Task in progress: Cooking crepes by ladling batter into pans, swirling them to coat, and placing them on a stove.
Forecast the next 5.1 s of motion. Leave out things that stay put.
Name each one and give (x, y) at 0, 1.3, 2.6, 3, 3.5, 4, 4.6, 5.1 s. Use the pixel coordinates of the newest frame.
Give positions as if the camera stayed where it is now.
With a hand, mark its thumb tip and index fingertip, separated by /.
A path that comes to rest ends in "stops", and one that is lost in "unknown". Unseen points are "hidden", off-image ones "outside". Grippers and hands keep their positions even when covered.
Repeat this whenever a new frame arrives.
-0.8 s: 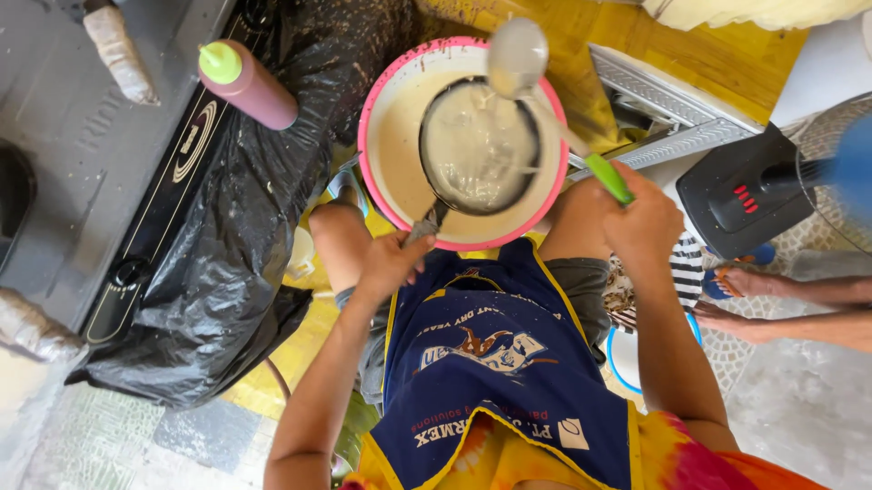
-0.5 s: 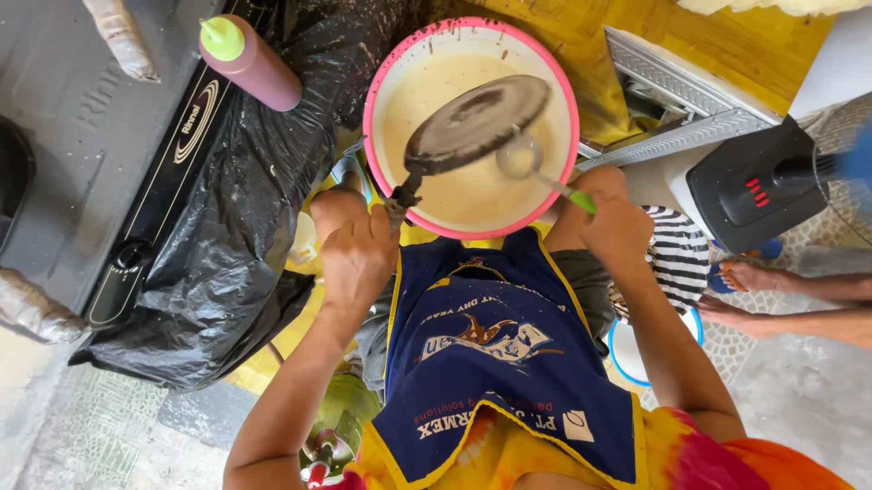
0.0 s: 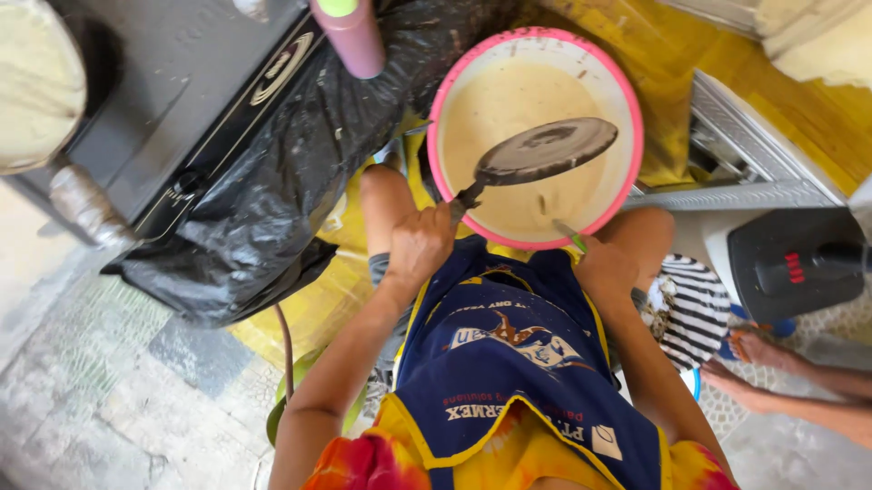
sauce squeeze bottle with green cap: (352, 33) (352, 33) (352, 33) (352, 33) (352, 33) (539, 176) (628, 219) (418, 28)
black crepe pan with wrapped handle: (548, 150) (156, 202) (39, 84) stops
black crepe pan with wrapped handle: (30, 84) (2, 114) hidden outside (134, 181) (438, 143) (519, 151) (255, 136)
left hand: (461, 219)/(445, 209) (190, 234)/(206, 241) (258, 242)/(299, 252) (460, 159)/(444, 126) (306, 295)/(300, 289) (431, 256)/(417, 277) (487, 252)/(470, 270) (345, 285)/(345, 299)
right hand: (580, 256)/(578, 237) (15, 107)/(11, 121) outside outside (349, 74)/outside (488, 194)/(511, 140) (566, 219)/(604, 181) (397, 31)/outside

